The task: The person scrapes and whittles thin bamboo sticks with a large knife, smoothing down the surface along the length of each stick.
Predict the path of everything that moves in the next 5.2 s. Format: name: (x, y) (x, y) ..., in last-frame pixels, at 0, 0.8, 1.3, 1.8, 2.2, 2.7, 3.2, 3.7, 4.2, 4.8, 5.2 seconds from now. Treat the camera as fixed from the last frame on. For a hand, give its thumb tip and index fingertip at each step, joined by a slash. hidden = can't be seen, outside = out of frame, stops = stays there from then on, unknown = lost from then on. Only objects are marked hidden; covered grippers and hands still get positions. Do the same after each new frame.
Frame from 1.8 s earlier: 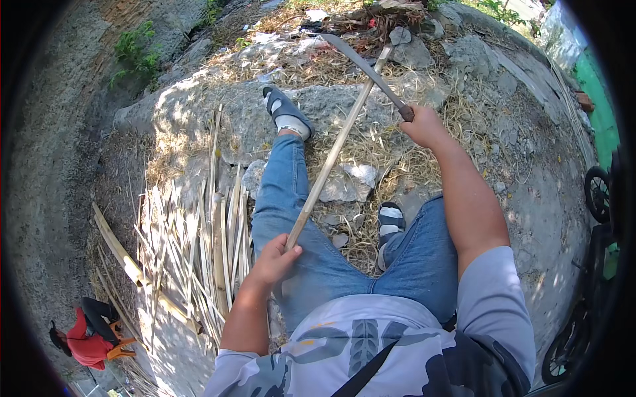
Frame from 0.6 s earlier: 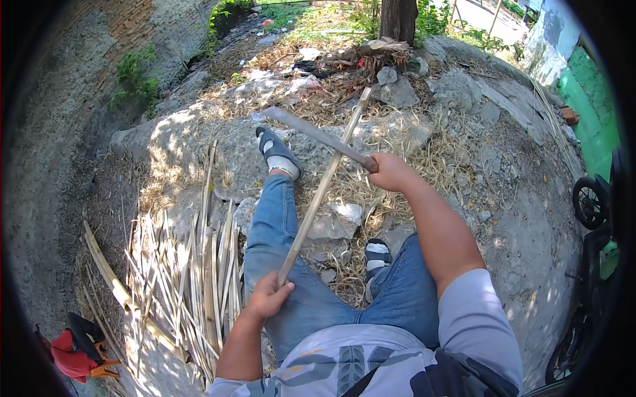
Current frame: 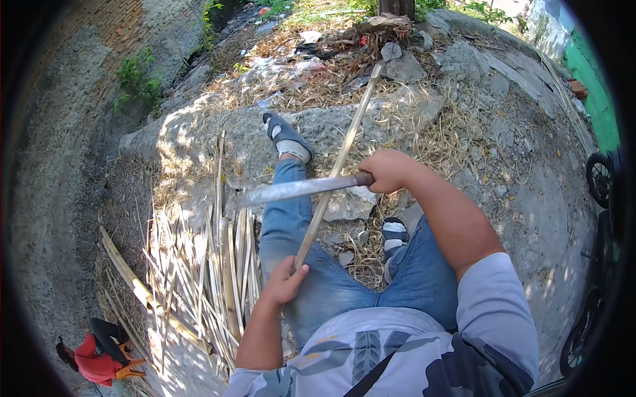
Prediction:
large knife with brown handle: (313, 186) (359, 99) (311, 204) (304, 184) (367, 89) (310, 208) (318, 146) (372, 87) (304, 162) (303, 223) (323, 125)
long thin bamboo strip: (332, 180) (320, 178) (325, 182) (316, 177) (328, 181) (325, 185) (322, 180) (333, 183) (316, 180) stops
right hand: (375, 185)/(371, 179) (392, 149)/(391, 141) (365, 190)/(360, 183) (364, 185)/(360, 178) (387, 146)/(389, 140) (362, 198)/(356, 190) (372, 175)/(371, 165) (391, 142)/(395, 135) (367, 175)/(365, 167) (353, 206)/(347, 198) (371, 165)/(371, 156)

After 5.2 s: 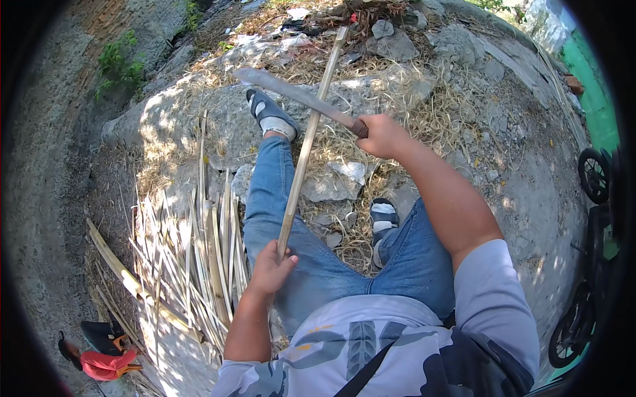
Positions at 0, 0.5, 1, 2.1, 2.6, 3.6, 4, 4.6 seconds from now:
large knife with brown handle: (309, 100) (347, 67) (289, 148) (296, 133) (294, 187) (334, 72) (288, 147) (285, 134)
long thin bamboo strip: (304, 155) (318, 161) (304, 151) (303, 157) (307, 157) (298, 154) (271, 161) (277, 168)
left hand: (296, 259)/(290, 251) (297, 257)/(290, 251) (293, 248)/(289, 246) (287, 249)/(289, 250) (287, 247)/(289, 249) (289, 248)/(287, 249) (277, 251)/(276, 253) (280, 283)/(276, 279)
right hand: (361, 143)/(360, 133) (373, 124)/(376, 115) (357, 162)/(351, 154) (363, 147)/(359, 138) (350, 178)/(342, 170) (376, 123)/(379, 116) (352, 150)/(350, 140) (357, 147)/(354, 136)

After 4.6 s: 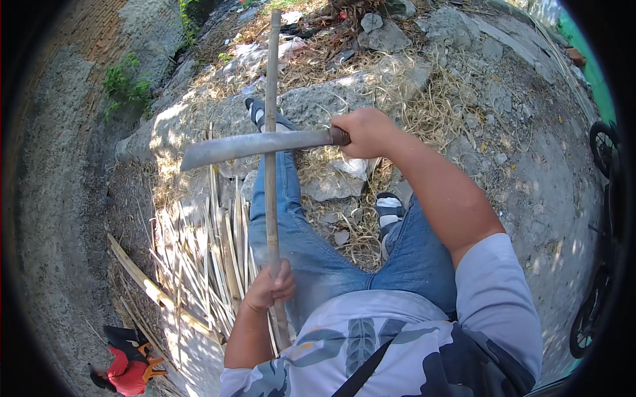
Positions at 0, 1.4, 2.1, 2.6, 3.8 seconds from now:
large knife with brown handle: (275, 141) (321, 62) (298, 101) (294, 171) (316, 103)
long thin bamboo strip: (270, 174) (292, 191) (291, 176) (313, 180) (297, 175)
left hand: (279, 281)/(277, 278) (298, 295)/(282, 289) (301, 268)/(289, 273) (304, 271)/(293, 273) (300, 268)/(294, 270)
right hand: (346, 145)/(342, 135) (376, 109)/(381, 101) (359, 132)/(358, 124) (358, 161)/(352, 154) (375, 123)/(373, 115)

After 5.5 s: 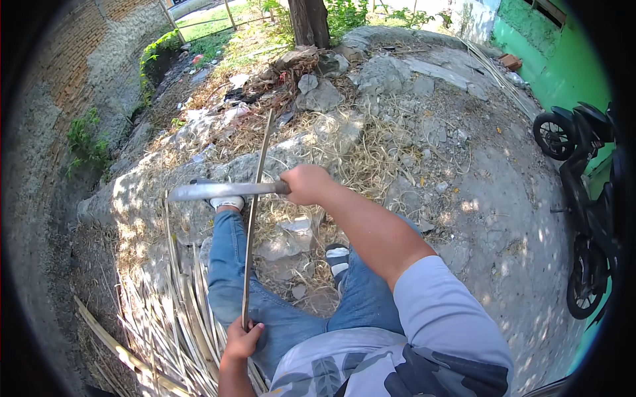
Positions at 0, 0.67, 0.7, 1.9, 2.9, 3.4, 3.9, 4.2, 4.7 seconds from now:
large knife with brown handle: (237, 189) (249, 160) (254, 155) (247, 182) (246, 180) (264, 136) (233, 216) (246, 177) (271, 134)
right hand: (291, 198)/(287, 191) (298, 191)/(293, 184) (299, 188)/(295, 182) (302, 192)/(299, 187) (299, 196)/(296, 190) (299, 179)/(300, 171) (290, 213)/(282, 207) (298, 195)/(296, 188) (304, 176)/(305, 171)

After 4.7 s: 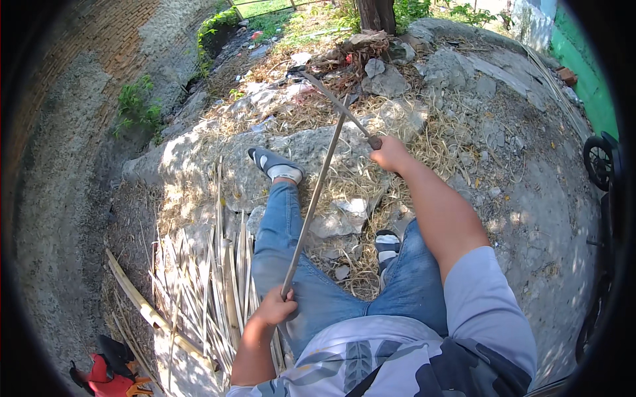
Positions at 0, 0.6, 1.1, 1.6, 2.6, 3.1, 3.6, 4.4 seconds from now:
large knife with brown handle: (343, 109) (295, 163) (289, 232) (381, 80) (277, 123) (324, 85) (310, 92) (326, 105)
long thin bamboo strip: (310, 214) (299, 210) (301, 210) (241, 208) (241, 205) (302, 214) (299, 220) (294, 205)
left hand: (295, 305)/(287, 300) (293, 304)/(285, 302) (300, 305)/(286, 304) (243, 312)/(254, 321) (261, 320)/(278, 332) (277, 311)/(282, 328) (277, 315)/(284, 331) (278, 309)/(281, 318)
right hand: (371, 156)/(372, 151) (352, 175)/(350, 169) (334, 205)/(329, 199) (390, 130)/(396, 131) (358, 161)/(363, 148) (379, 135)/(384, 128) (366, 142)/(373, 132) (379, 142)/(382, 134)

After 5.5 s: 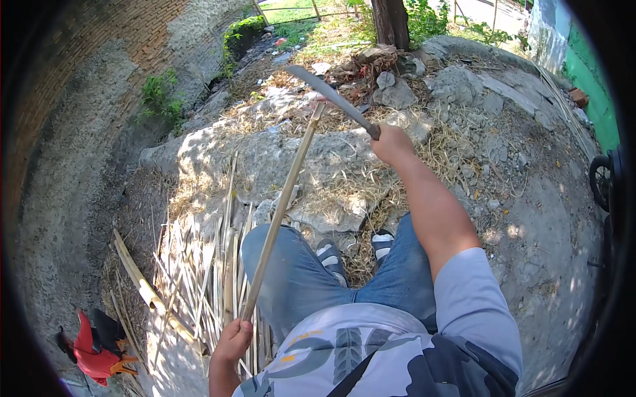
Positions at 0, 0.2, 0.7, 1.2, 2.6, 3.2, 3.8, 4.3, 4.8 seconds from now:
large knife with brown handle: (339, 100) (389, 85) (285, 183) (348, 106) (320, 135) (303, 159) (349, 67) (295, 209) (299, 172)
long thin bamboo strip: (277, 215) (261, 214) (261, 193) (310, 189) (303, 211) (299, 206) (294, 193) (301, 206) (294, 206)
left hand: (249, 319)/(253, 331) (245, 324)/(248, 335) (250, 301)/(255, 315) (257, 321)/(259, 334) (269, 301)/(271, 314) stops
right hand: (374, 147)/(379, 141) (393, 136)/(399, 137) (343, 170)/(344, 160) (379, 146)/(383, 142) (367, 153)/(374, 145) (361, 159)/(364, 150) (372, 133)/(381, 130) (345, 183)/(341, 174) (358, 174)/(356, 164)

